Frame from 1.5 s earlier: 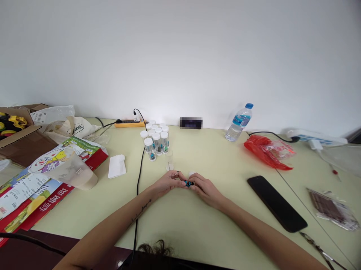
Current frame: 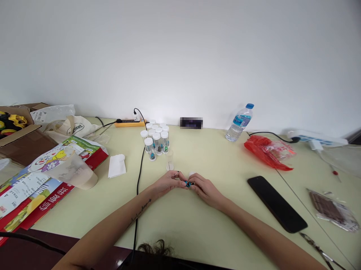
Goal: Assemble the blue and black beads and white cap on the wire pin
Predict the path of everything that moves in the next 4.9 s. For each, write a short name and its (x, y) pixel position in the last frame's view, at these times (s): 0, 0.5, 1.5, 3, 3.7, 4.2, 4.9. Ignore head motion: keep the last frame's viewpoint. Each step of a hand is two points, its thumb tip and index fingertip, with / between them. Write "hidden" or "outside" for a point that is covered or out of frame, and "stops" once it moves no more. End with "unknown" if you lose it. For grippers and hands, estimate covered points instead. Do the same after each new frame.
wire pin with blue and black beads: (188, 184) (188, 183) (188, 183) (187, 179) stops
left hand: (212, 189)/(213, 186) (212, 188)/(213, 185) (212, 188)/(213, 185) (211, 185)/(211, 182) stops
right hand: (219, 189)/(215, 190) (219, 190)/(215, 189) (219, 189)/(214, 188) (221, 186)/(217, 184) (223, 185)/(217, 181) stops

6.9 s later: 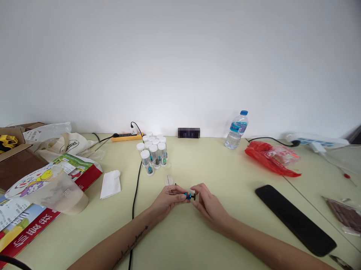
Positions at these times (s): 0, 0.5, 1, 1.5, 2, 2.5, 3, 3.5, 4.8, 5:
right hand: (224, 203)/(220, 194) (224, 206)/(222, 204) (224, 207)/(221, 205) (223, 206)/(221, 205) (225, 206)/(218, 196) stops

